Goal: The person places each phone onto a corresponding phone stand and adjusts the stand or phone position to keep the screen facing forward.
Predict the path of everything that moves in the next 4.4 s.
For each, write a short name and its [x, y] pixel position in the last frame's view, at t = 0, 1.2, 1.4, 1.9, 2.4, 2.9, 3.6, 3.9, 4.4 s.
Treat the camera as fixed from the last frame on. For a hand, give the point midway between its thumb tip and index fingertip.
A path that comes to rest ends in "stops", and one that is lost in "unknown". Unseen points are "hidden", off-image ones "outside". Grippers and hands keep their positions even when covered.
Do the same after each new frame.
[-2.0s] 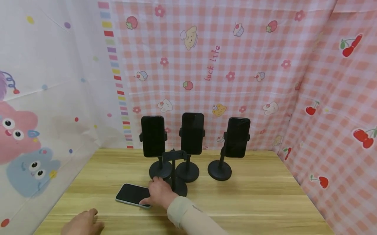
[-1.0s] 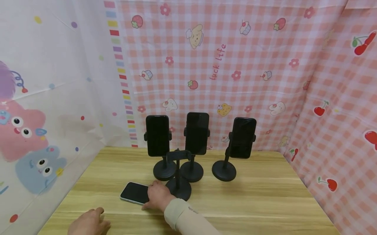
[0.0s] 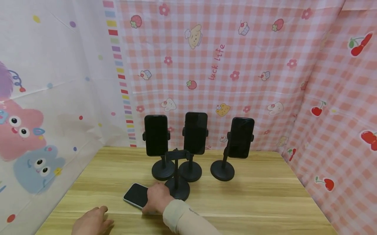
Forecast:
smartphone with light blue case: [141, 198] [144, 183] [143, 181] [143, 179] [144, 175] [148, 170] [152, 169] [158, 164] [167, 160]
left hand: [113, 213] [120, 209] [120, 206] [122, 200] [126, 195] [130, 189] [137, 182] [140, 180] [149, 170]
right hand: [150, 199] [153, 185] [153, 184] [154, 182] [154, 179] [157, 175] [159, 175] [164, 171] [170, 166]

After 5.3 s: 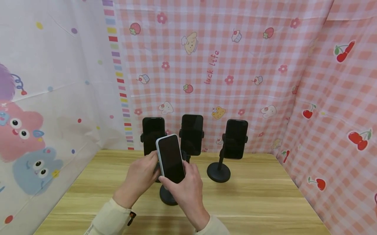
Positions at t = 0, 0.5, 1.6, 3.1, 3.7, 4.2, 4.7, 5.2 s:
right hand: [170, 166] [172, 165] [175, 163] [179, 157] [179, 154] [175, 155] [173, 156] [172, 157]

